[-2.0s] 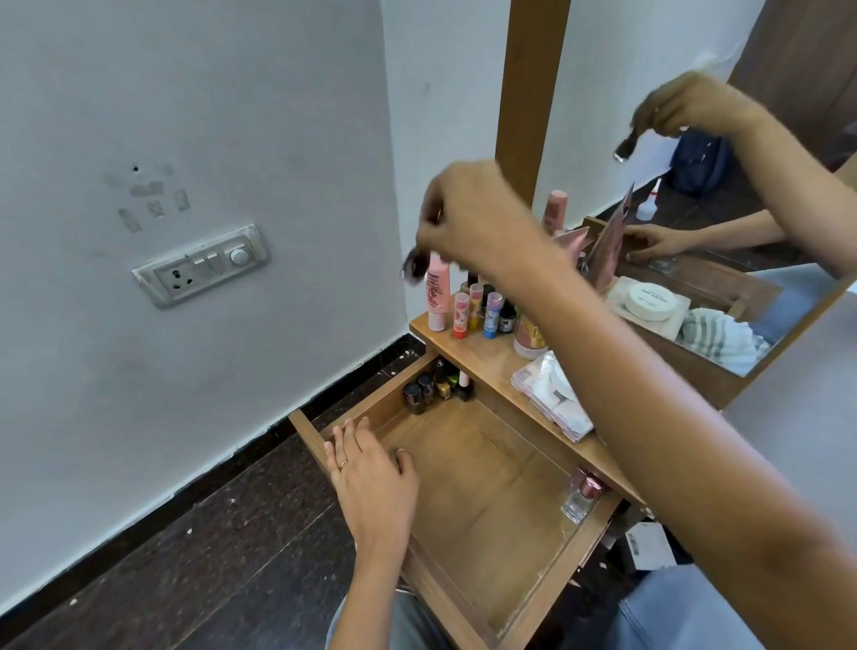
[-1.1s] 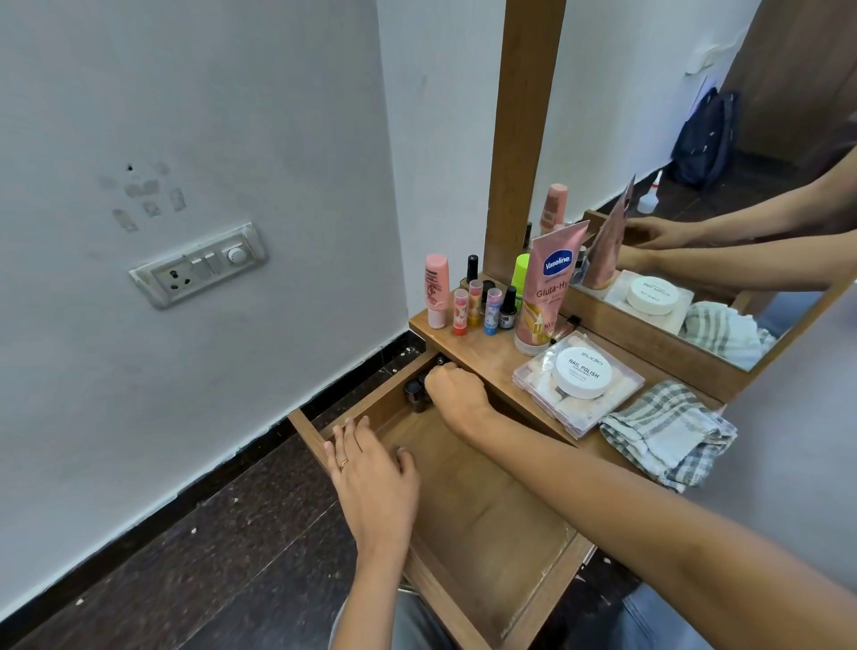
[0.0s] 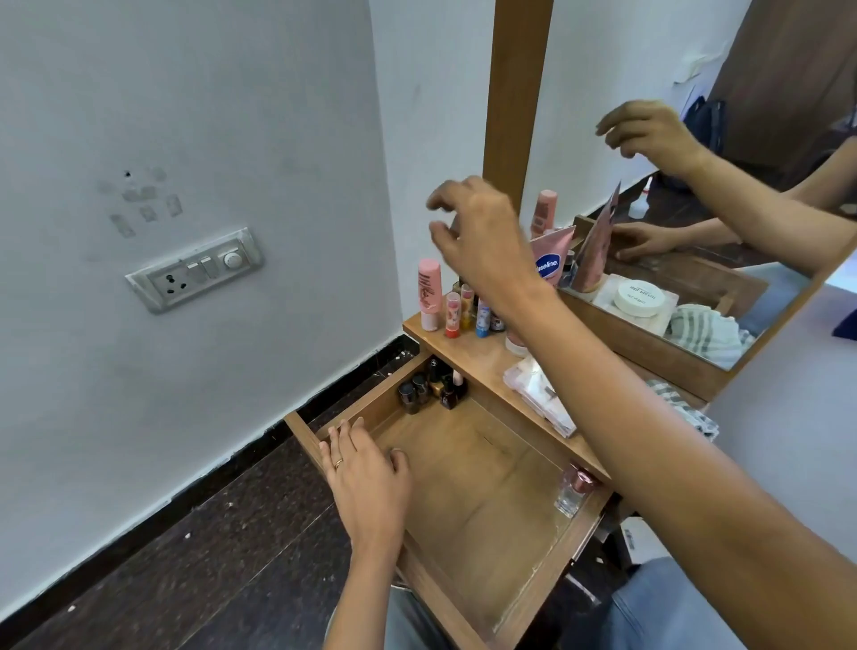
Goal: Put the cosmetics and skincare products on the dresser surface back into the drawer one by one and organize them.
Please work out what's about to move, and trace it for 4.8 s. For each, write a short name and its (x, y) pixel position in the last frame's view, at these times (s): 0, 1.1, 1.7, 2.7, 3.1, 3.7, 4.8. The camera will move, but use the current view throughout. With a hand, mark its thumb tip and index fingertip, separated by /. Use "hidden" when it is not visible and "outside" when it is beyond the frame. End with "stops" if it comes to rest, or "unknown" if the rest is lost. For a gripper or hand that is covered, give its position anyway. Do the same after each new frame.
pink Vaseline lotion tube: (542, 272) (523, 283) (413, 393) (406, 482) stops
pink bottle with pale cap: (430, 293) (430, 293) (430, 293) (430, 293) (430, 293) (420, 282) (450, 417)
left hand: (390, 451)/(358, 423) (389, 449)/(354, 422) (363, 468)/(342, 424) (363, 459)/(353, 422) stops
right hand: (436, 215)/(434, 196) (492, 325)/(539, 296) (411, 451)/(432, 403) (409, 486)/(414, 468) (445, 270)/(455, 235) (418, 268)/(418, 254) (446, 424)/(452, 410)

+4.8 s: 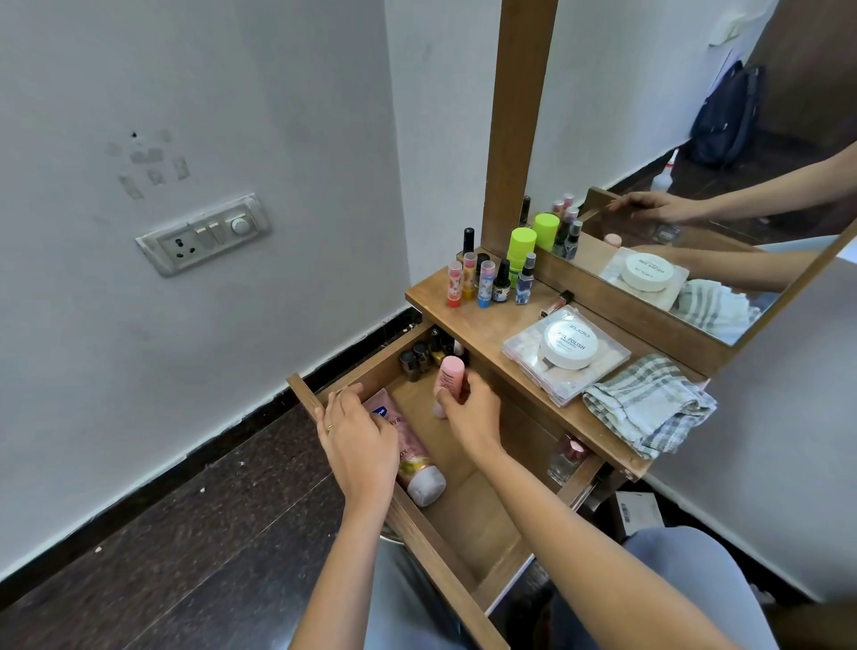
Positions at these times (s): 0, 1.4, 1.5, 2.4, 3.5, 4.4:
gold nail polish with tall black cap: (467, 248) (467, 248) (467, 248) (467, 248) (464, 247) (413, 390)
right hand: (444, 391)/(451, 379) (500, 259)/(495, 245) (500, 264)/(492, 245) (519, 232)/(506, 229) (472, 242)/(471, 238) (423, 382)/(416, 380)

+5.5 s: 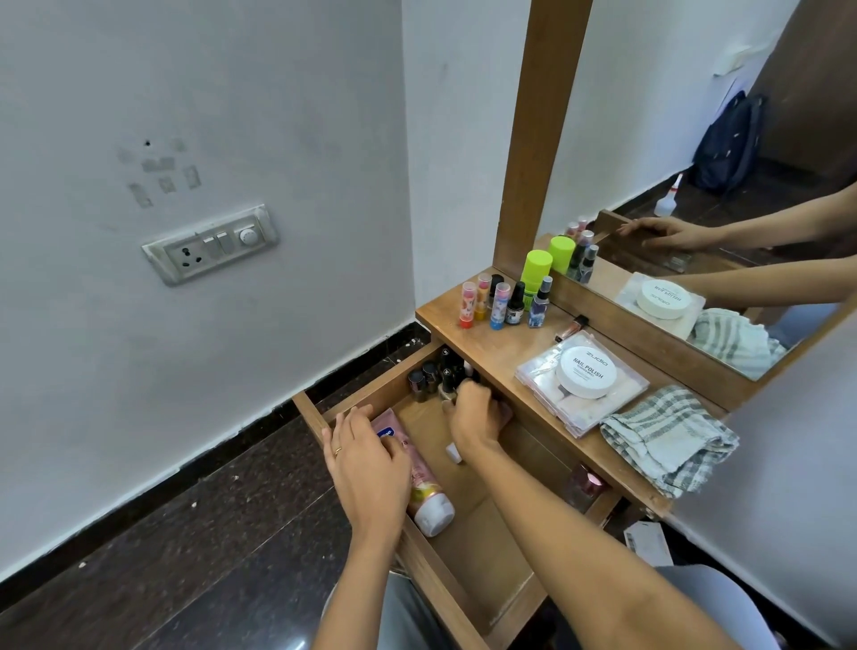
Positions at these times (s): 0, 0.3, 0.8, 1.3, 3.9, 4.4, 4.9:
blue lip balm tube: (499, 306) (499, 306) (499, 306) (497, 311) (475, 384) stops
right hand: (455, 400)/(455, 400) (454, 401)/(459, 395) (442, 341)/(437, 339) (508, 285)/(499, 277) (482, 377)/(471, 391) (442, 336)/(439, 325) (476, 287)/(475, 284)

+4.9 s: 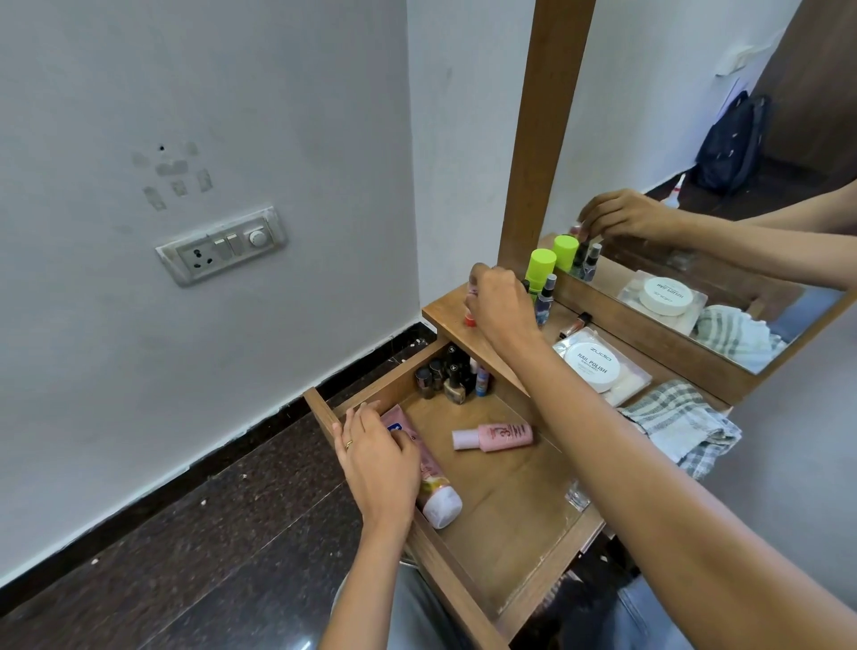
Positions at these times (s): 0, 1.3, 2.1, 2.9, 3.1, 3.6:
red-pink lip balm tube: (470, 308) (471, 393) (474, 386) stops
right hand: (482, 285)/(480, 282) (468, 403)/(475, 391) (469, 403)/(482, 403) (449, 411)/(446, 396) (489, 271)/(480, 252) (502, 277)/(486, 269)

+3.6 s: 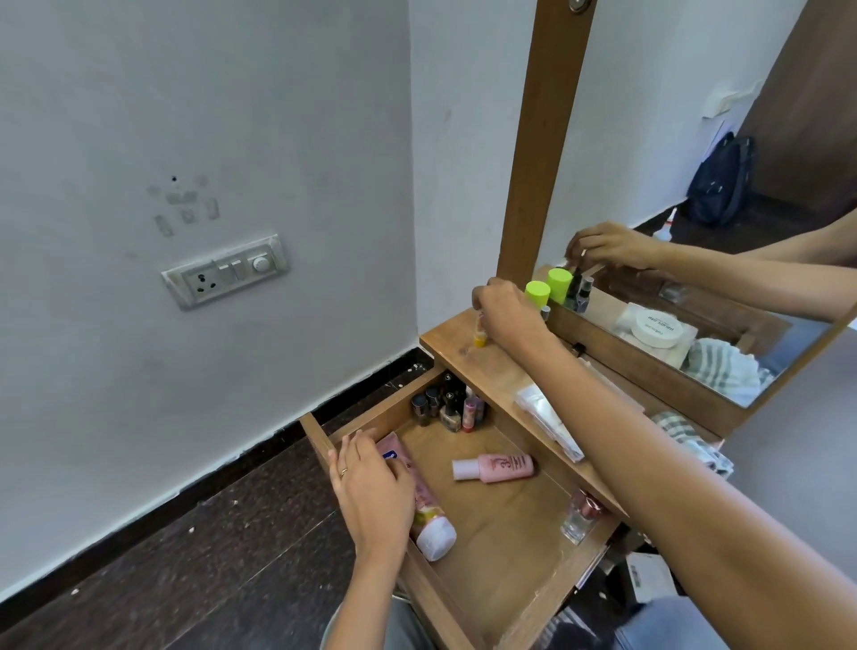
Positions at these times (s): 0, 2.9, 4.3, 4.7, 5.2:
yellow lip balm tube: (481, 328) (487, 415) stops
black bottle with white label: (514, 331) (514, 331) (513, 337) (464, 376) (470, 409)
right hand: (497, 307)/(482, 299) (483, 445)/(496, 433) (521, 303)/(512, 299) (480, 362)/(481, 353) (476, 438)/(471, 412)

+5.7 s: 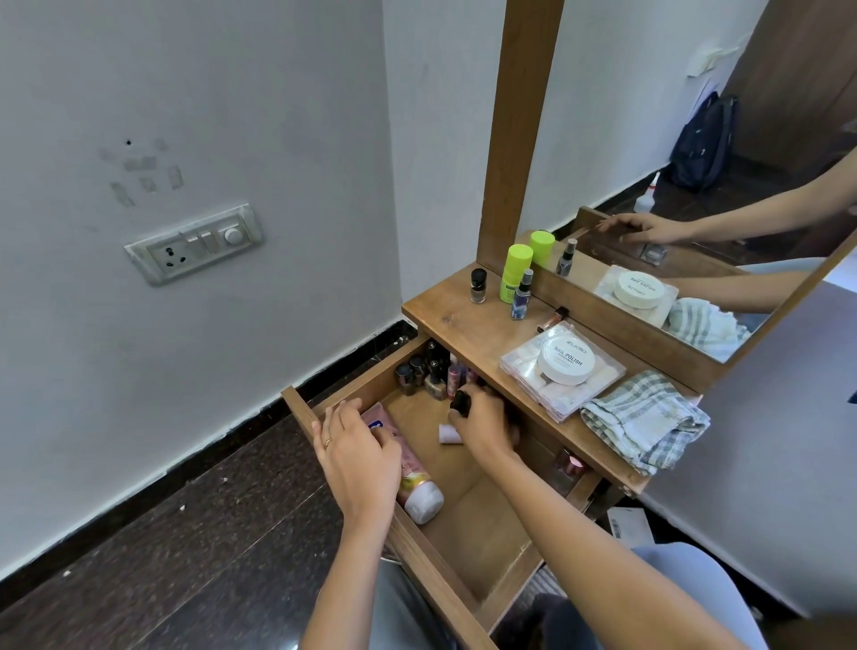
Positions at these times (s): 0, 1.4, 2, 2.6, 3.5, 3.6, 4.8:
black bottle with white label: (461, 403) (483, 392) stops
small blue spray bottle: (521, 295) (521, 295) (524, 297) (456, 347) (484, 406) (489, 407) (497, 408)
right hand: (454, 409)/(458, 392) (478, 415)/(481, 404) (528, 290)/(522, 271) (454, 342)/(452, 336) (477, 416)/(485, 394) (480, 416)/(490, 400) (494, 418)/(501, 414)

